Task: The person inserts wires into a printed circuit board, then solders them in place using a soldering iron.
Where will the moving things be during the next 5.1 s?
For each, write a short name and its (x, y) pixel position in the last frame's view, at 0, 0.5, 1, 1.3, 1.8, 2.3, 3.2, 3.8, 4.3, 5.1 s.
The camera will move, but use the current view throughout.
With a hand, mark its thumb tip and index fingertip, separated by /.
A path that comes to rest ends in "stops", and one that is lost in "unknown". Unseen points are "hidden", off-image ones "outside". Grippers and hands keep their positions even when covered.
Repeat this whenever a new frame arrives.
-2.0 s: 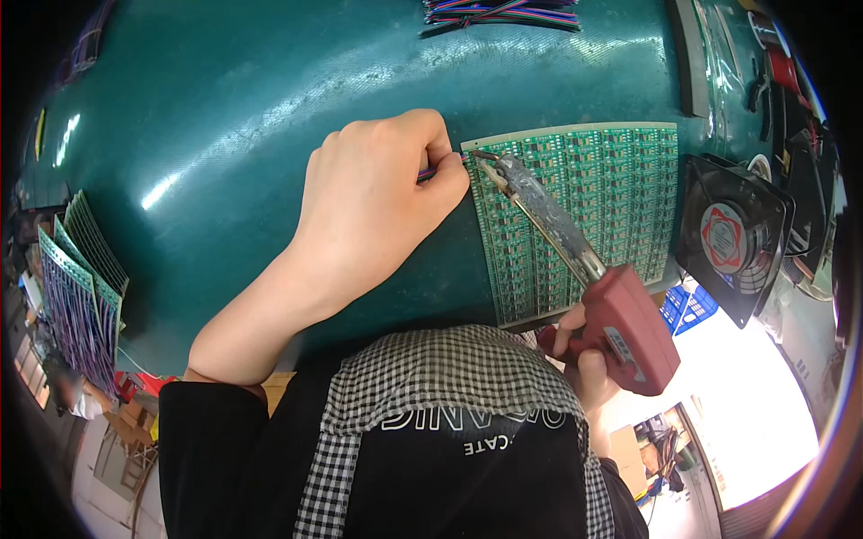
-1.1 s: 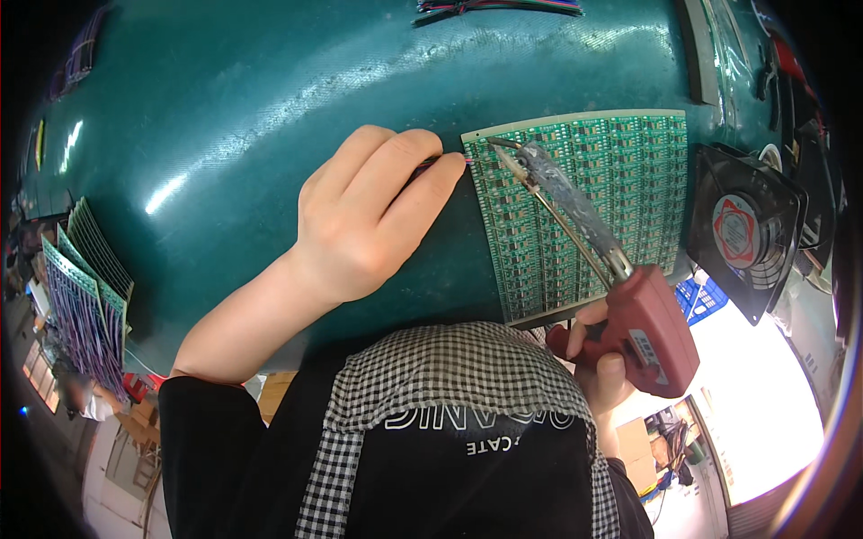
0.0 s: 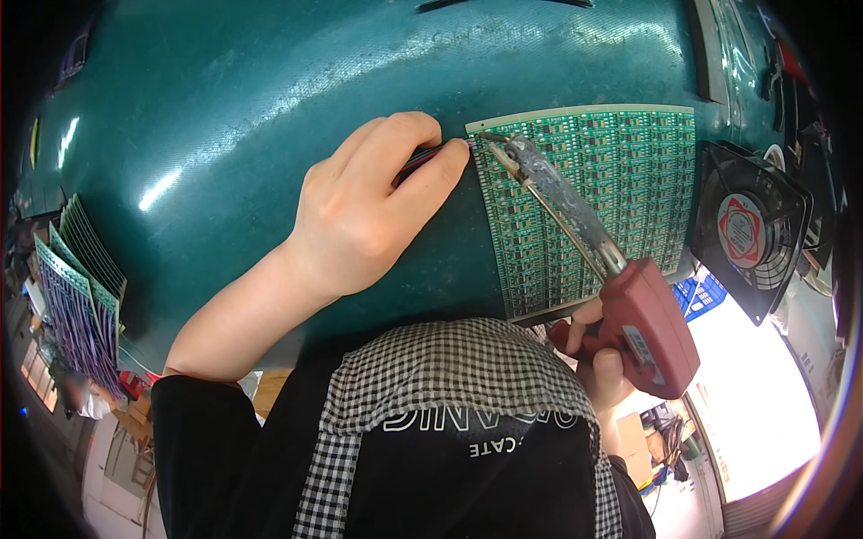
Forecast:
red soldering gun: (626, 288) (621, 290) (618, 290) (632, 299) (610, 292) (660, 303) (672, 311) (625, 303) (628, 300) (616, 294)
multicolored ribbon wire: (415, 160) (418, 160) (429, 156) (441, 149) (441, 150) (450, 143) (461, 141) stops
multicolored ribbon wire: hidden hidden hidden hidden hidden hidden (534, 68) (469, 157) (465, 152) (437, 171)
left hand: (422, 163)/(452, 140) (419, 164)/(453, 142) (423, 167)/(453, 143) (424, 165)/(446, 152) (426, 169)/(446, 152) (429, 174)/(451, 153) (508, 66)/(527, 37) (433, 184)/(455, 158) stops
right hand: (610, 359)/(580, 311) (606, 362)/(591, 299) (603, 364)/(589, 295) (602, 376)/(602, 289) (596, 364)/(582, 297) (629, 381)/(619, 294) (644, 376)/(641, 305) (606, 379)/(594, 298) (605, 380)/(591, 299) (594, 362)/(575, 311)

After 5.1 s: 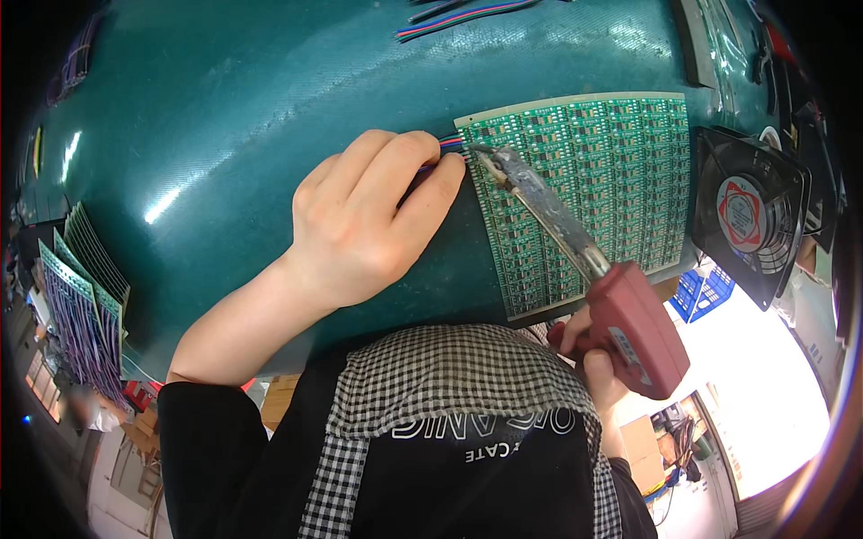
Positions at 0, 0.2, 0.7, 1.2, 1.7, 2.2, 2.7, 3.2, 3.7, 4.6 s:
red soldering gun: (612, 288) (608, 290) (610, 292) (605, 299) (684, 376) (610, 305) (599, 300) (622, 310) (707, 424) (706, 413)
multicolored ribbon wire: (423, 171) (423, 172) (425, 171) (428, 167) (427, 164) (433, 162) (451, 149) (448, 148) (431, 144) (442, 147)
left hand: (423, 181)/(442, 157) (424, 185)/(441, 159) (423, 182)/(443, 158) (419, 181)/(440, 158) (424, 172)/(438, 156) (421, 178)/(435, 161) (420, 189)/(443, 156) (420, 179)/(427, 161) (408, 176)/(426, 153) outside
right hand: (591, 359)/(573, 309) (593, 360)/(577, 310) (597, 364)/(575, 314) (557, 369)/(598, 287) (580, 401)/(604, 347) (576, 375)/(579, 306) (543, 371)/(577, 288) (579, 380)/(597, 296) (638, 467)/(683, 369) (659, 440)/(687, 394)

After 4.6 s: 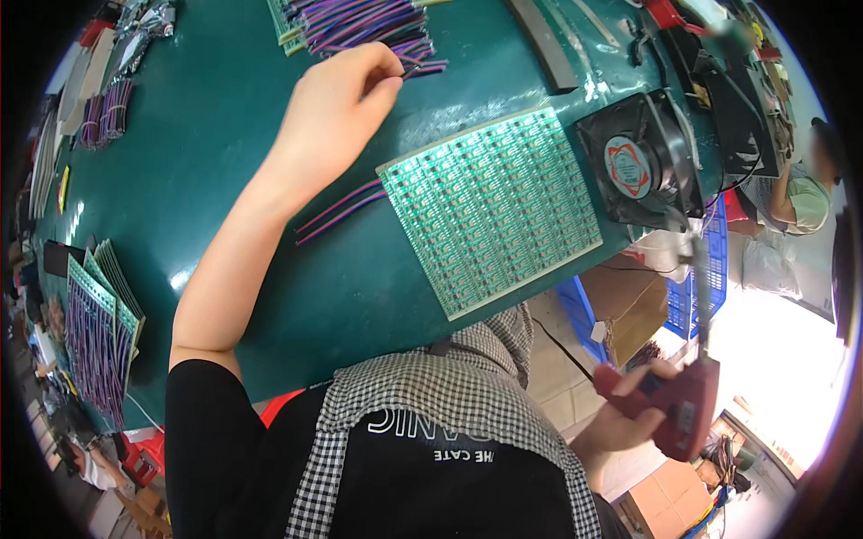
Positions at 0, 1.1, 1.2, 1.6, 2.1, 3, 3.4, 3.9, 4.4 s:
red soldering gun: (694, 371) (538, 294) stops
multicolored ribbon wire: (415, 65) (394, 208) stops
left hand: (391, 81)/(391, 78) (373, 239)/(386, 212) stops
right hand: (651, 415)/(668, 364) (502, 366)/(526, 290) (507, 361)/(526, 288) (505, 366)/(536, 299) (512, 359)/(538, 289) stops

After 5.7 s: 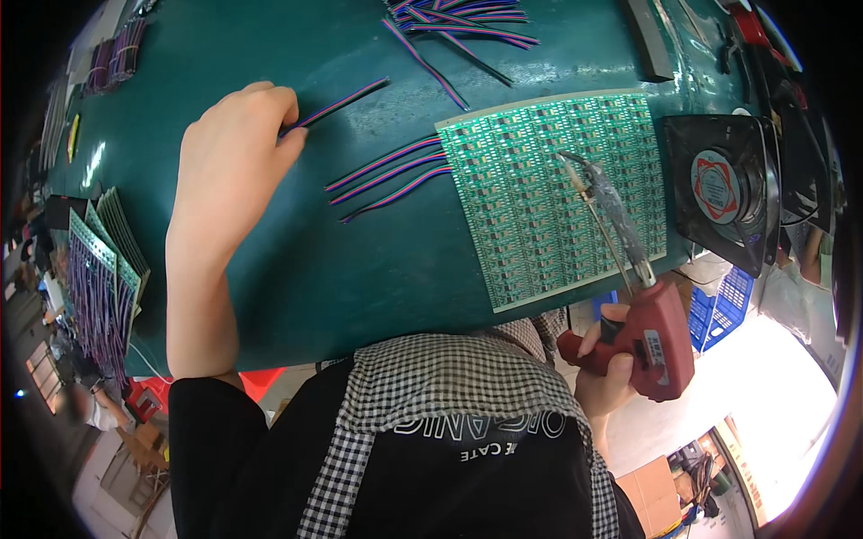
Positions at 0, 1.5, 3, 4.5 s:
red soldering gun: (647, 300) (592, 303) (584, 305) (585, 309)
multicolored ribbon wire: (330, 108) (448, 179) stops
left hand: (286, 130)/(278, 127) (424, 205)/(436, 184) (416, 218)/(438, 183) (421, 205)/(440, 182)
right hand: (621, 363)/(628, 301) (552, 373)/(574, 293) (537, 369)/(577, 299) (540, 373)/(577, 306)

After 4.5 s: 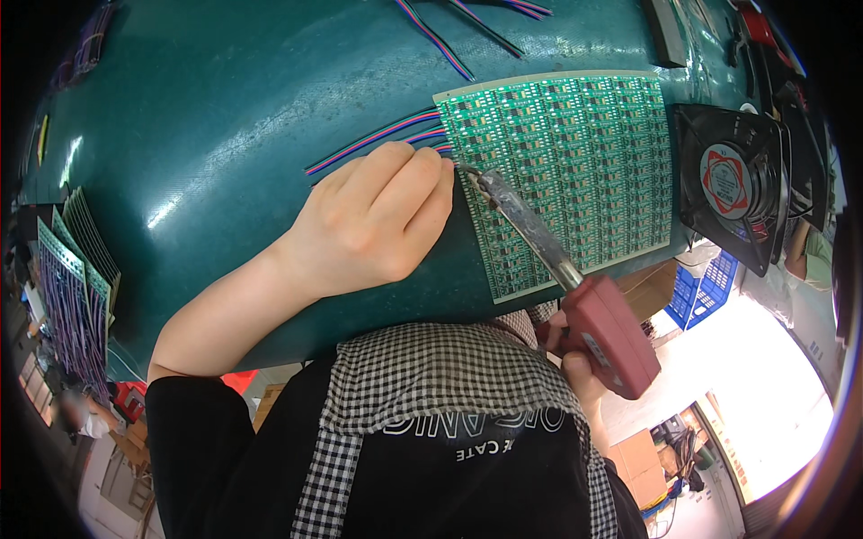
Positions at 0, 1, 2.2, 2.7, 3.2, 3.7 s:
red soldering gun: (585, 298) (633, 299) (636, 299) (600, 307) (586, 304) (591, 307)
multicolored ribbon wire: (436, 38) (462, 73) hidden (451, 175) (434, 184) (432, 185)
left hand: (417, 186)/(441, 161) (429, 67)/(459, 41) (384, 118)/(409, 92) (415, 206)/(444, 176) stops
right hand: (540, 363)/(576, 293) (614, 362)/(625, 289) (610, 366)/(609, 297) (573, 377)/(576, 290) (538, 375)/(576, 297) (552, 375)/(583, 295)

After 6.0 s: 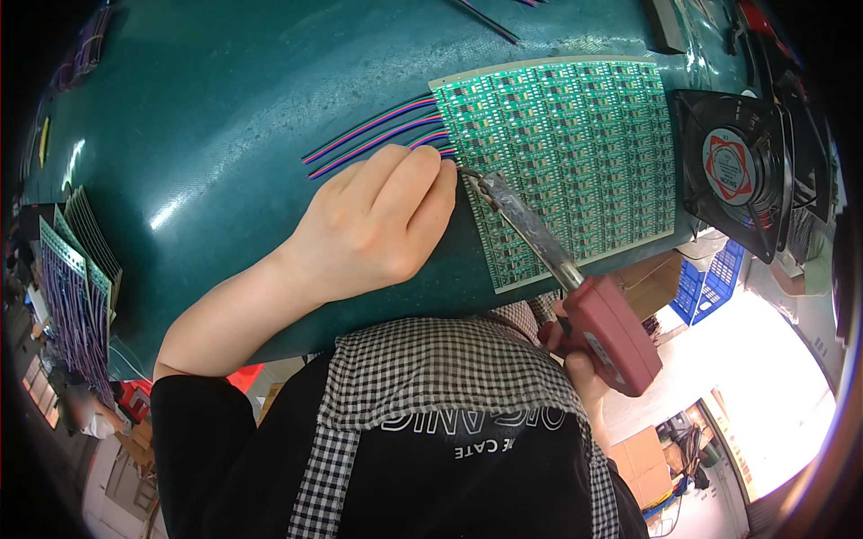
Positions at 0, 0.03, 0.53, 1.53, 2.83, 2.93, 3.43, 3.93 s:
red soldering gun: (587, 298) (588, 299) (600, 301) (754, 364) (602, 309) (599, 306) (590, 302) (600, 306)
multicolored ribbon wire: (450, 159) (451, 159) (450, 160) (431, 169) stops
multicolored ribbon wire: hidden hidden hidden (512, 57) (444, 178) (443, 177) (449, 173) (451, 172)
left hand: (416, 190)/(436, 163) (416, 191)/(436, 164) (422, 189)/(435, 170) (483, 49)/(497, 38) (427, 210)/(443, 186) stops
right hand: (554, 364)/(583, 287) (555, 363)/(582, 286) (571, 367)/(582, 290) (741, 338)/(754, 319) (580, 376)/(587, 305) (570, 378)/(582, 298) (550, 376)/(584, 293) (574, 371)/(585, 295)

